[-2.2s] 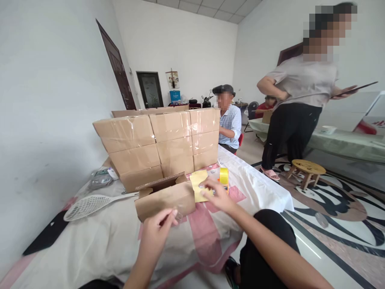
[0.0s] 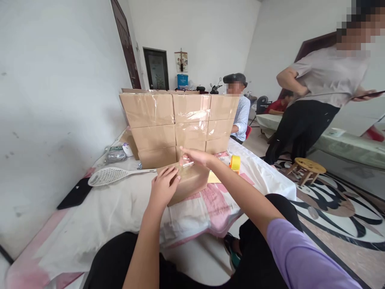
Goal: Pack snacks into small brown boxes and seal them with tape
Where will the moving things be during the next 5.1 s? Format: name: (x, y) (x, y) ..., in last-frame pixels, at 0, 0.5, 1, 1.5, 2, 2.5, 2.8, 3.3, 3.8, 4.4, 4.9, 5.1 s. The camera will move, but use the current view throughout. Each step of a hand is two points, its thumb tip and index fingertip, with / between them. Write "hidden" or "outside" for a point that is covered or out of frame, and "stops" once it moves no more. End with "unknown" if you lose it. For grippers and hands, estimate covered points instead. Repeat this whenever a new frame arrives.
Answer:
left hand: (177, 176)/(179, 170) (178, 175)/(180, 172) (179, 176)/(180, 171) (184, 181)/(185, 175) (186, 183)/(188, 175) (187, 182)/(187, 175) (188, 183)/(188, 176) (189, 169)/(188, 163) (184, 170)/(185, 163) (188, 181)/(191, 178) stops
right hand: (179, 147)/(188, 162) (177, 152)/(183, 164) (177, 154)/(183, 165) (176, 154)/(184, 165) (177, 154)/(184, 166) (179, 152)/(181, 160) (180, 150)/(179, 159) (179, 152)/(180, 161) (206, 184)/(201, 163) (208, 199)/(208, 163) (212, 181)/(208, 177) (222, 170)/(217, 163)

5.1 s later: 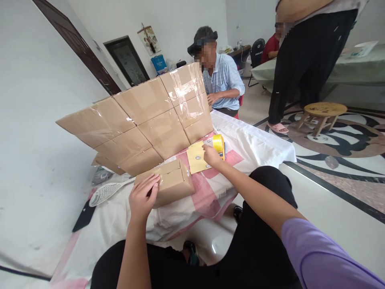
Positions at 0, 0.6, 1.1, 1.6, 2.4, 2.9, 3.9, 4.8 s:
small white label sticker: hidden (189, 171) (191, 171) (197, 158) (198, 157) (198, 156) (189, 175) (187, 172)
right hand: (205, 155)/(199, 150) (192, 174)/(188, 174) (193, 167)/(193, 169) (198, 163)/(197, 160) (201, 158)/(198, 159) (200, 156)/(198, 156) (190, 177)/(189, 174) (188, 174)/(191, 169)

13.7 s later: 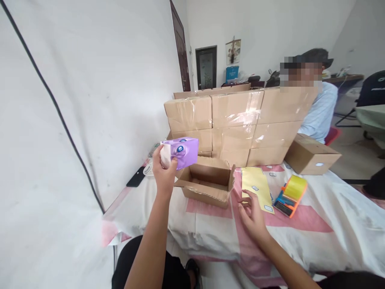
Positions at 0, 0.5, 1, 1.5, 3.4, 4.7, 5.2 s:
small brown box with old tape: (206, 183) (206, 183) (206, 183) (206, 183) (216, 197) (220, 198) (221, 201)
purple tissue pack: (180, 153) (212, 179) (206, 179) (210, 183) (219, 195) hidden hidden
left hand: (172, 157)/(162, 145) (205, 175)/(203, 172) (199, 177)/(195, 174) (214, 187)/(202, 185) unknown
right hand: (240, 203)/(242, 191) (238, 203)/(238, 191) (240, 206)/(239, 194) (236, 209)/(235, 194) (247, 206)/(245, 182) (246, 194)/(251, 174) unknown

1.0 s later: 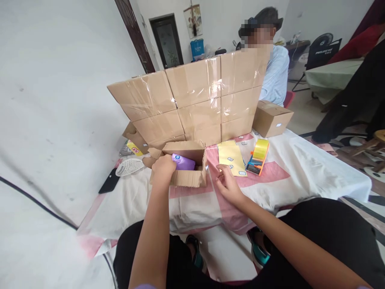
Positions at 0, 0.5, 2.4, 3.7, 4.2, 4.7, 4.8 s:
small brown box with old tape: (182, 165) (182, 165) (191, 177) (196, 177) stops
purple tissue pack: (182, 163) (186, 165) (194, 174) hidden hidden hidden hidden
left hand: (175, 163)/(172, 161) (191, 169)/(180, 169) unknown
right hand: (217, 179)/(215, 168) (213, 183)/(211, 169) (221, 177)/(216, 155) (219, 167)/(222, 146) unknown

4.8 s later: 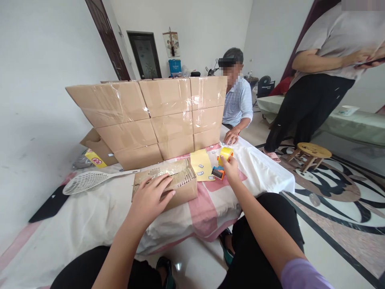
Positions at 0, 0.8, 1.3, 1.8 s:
tape dispenser with yellow roll: (223, 163) (222, 179) (212, 186) (211, 185)
left hand: (173, 191)/(174, 179) (169, 189)/(171, 181) (205, 205)/(203, 198) (206, 200)/(203, 212)
right hand: (221, 155)/(221, 158) (223, 166)/(219, 167) (217, 176)/(208, 176) (218, 177)/(214, 190)

